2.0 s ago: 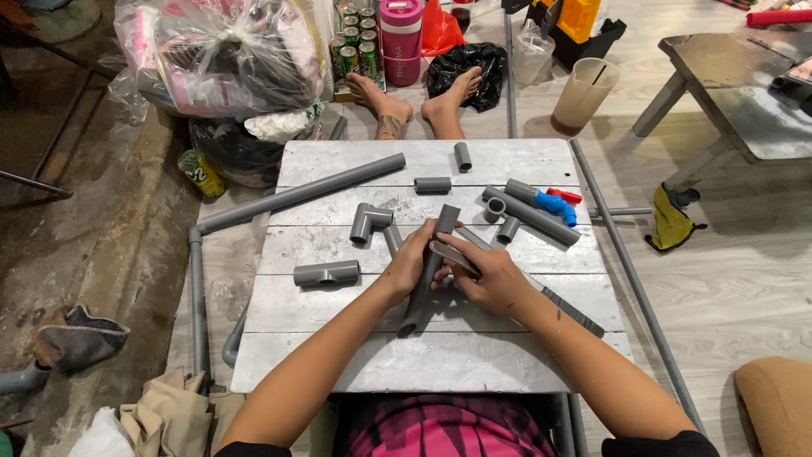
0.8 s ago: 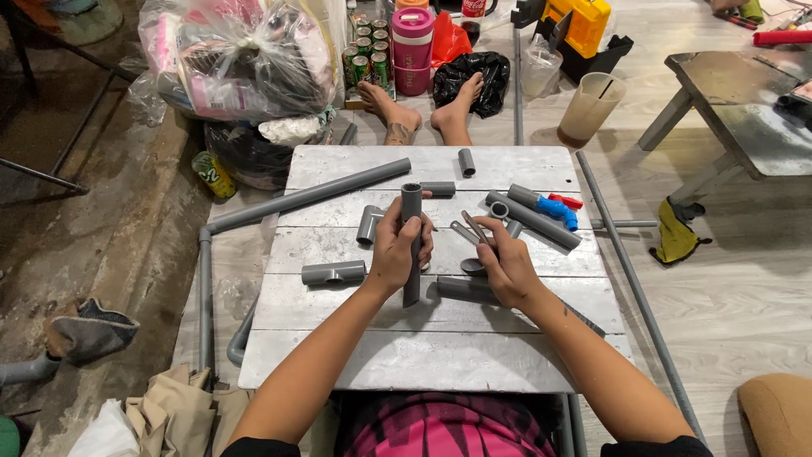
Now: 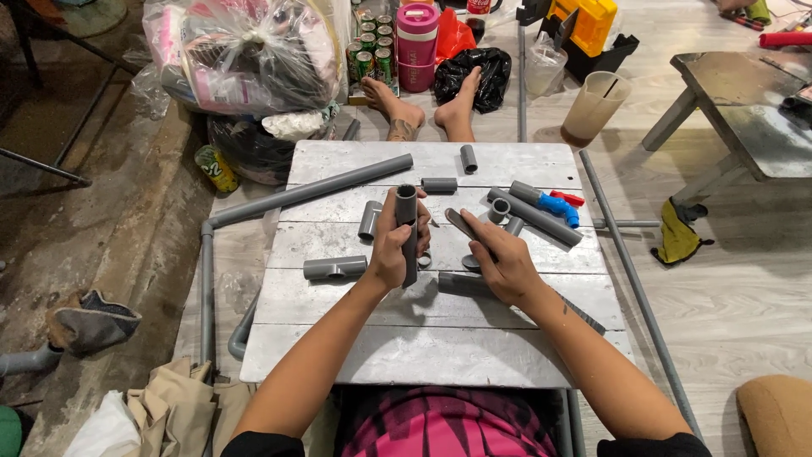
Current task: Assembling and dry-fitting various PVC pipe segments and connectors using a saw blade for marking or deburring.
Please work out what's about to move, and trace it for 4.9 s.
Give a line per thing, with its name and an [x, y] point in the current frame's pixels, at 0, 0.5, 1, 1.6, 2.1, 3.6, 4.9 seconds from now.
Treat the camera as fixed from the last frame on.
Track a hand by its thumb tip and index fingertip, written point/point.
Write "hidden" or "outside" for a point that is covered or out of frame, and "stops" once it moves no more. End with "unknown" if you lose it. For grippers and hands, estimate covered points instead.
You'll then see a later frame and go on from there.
gray PVC pipe with side hole: [407, 236] [420, 229] [420, 230] [423, 233] [418, 227] [423, 238] [424, 237]
left hand: [409, 222]/[424, 199] [418, 224]/[440, 187] [422, 226]/[440, 184] [428, 225]/[447, 187] [421, 218]/[436, 180] [451, 234]/[450, 190] [451, 233]/[448, 182]
right hand: [473, 240]/[460, 212] [471, 250]/[453, 228] [474, 245]/[450, 226] [476, 244]/[455, 226] stops

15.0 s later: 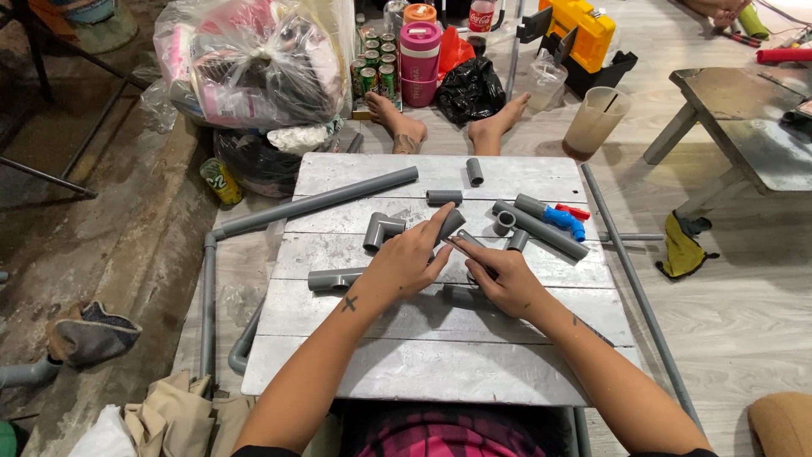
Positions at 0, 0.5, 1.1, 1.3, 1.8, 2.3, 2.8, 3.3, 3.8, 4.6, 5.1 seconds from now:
left hand: [448, 248]/[452, 205] [451, 253]/[455, 208] [457, 248]/[440, 210] [462, 257]/[447, 209] [461, 256]/[456, 213] [460, 255]/[451, 212] [462, 256]/[453, 211] [459, 254]/[450, 214] [461, 255]/[453, 221] [462, 258]/[444, 236] [465, 252]/[428, 250]

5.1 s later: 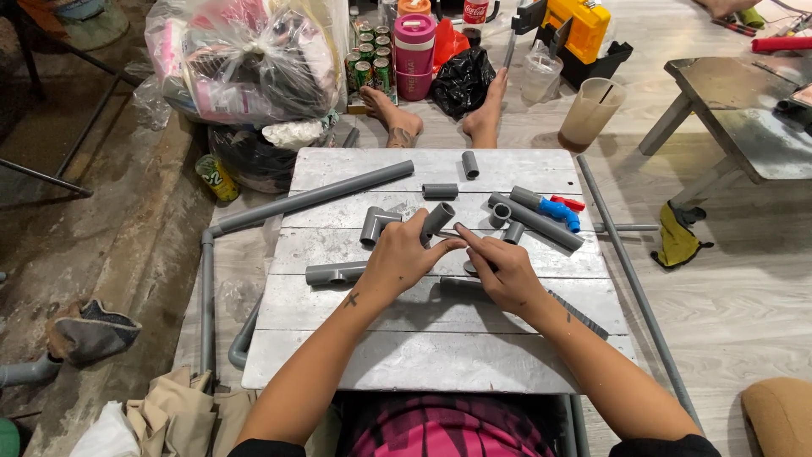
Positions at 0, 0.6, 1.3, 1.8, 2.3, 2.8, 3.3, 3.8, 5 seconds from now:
flat metal file with rounded tip: [468, 241] [467, 249] [463, 251] [461, 256] [460, 254] [478, 242] [461, 241] [469, 230] [468, 227]
left hand: [463, 242]/[426, 241] [462, 245]/[449, 227] [460, 247]/[448, 221] [465, 254]/[449, 216] [462, 250]/[451, 219] [430, 212]/[431, 198] [446, 225]/[431, 208] [418, 209]/[421, 194] [444, 226]/[451, 204]
right hand: [471, 250]/[456, 228] [467, 255]/[452, 235] [467, 260]/[453, 236] [468, 260]/[452, 239] [465, 261]/[450, 242] [483, 250]/[472, 222] [463, 255]/[458, 221] [472, 245]/[467, 215] [474, 242]/[472, 212]

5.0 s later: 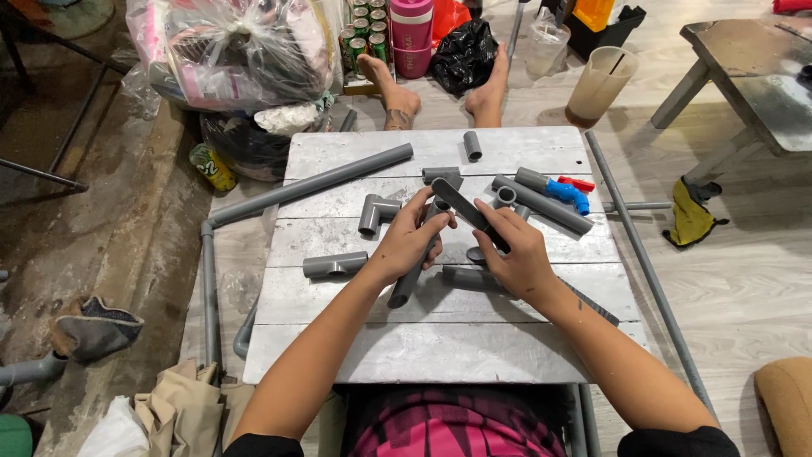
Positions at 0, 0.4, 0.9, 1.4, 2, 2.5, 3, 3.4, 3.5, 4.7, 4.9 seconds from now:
gray PVC pipe with side hole: [422, 242] [418, 233] [419, 234] [427, 239] [434, 245] [438, 254] [436, 253] [427, 246] [423, 243] [417, 233] [414, 230]
flat metal file with rounded tip: [471, 215] [464, 220] [461, 226] [468, 220] [455, 223] stops
left hand: [445, 214]/[452, 190] [440, 205]/[436, 184] [438, 207]/[442, 186] [446, 227]/[456, 203] [455, 239]/[463, 205] [462, 245]/[473, 223] [460, 245]/[469, 216] [453, 233]/[462, 206] [447, 230]/[455, 202] [434, 216]/[435, 177] [431, 215]/[430, 176]
right hand: [477, 230]/[475, 199] [470, 235]/[466, 207] [473, 242]/[458, 222] [485, 233]/[469, 209] [474, 239]/[458, 219] [474, 240]/[457, 220] [473, 243]/[453, 218] stops

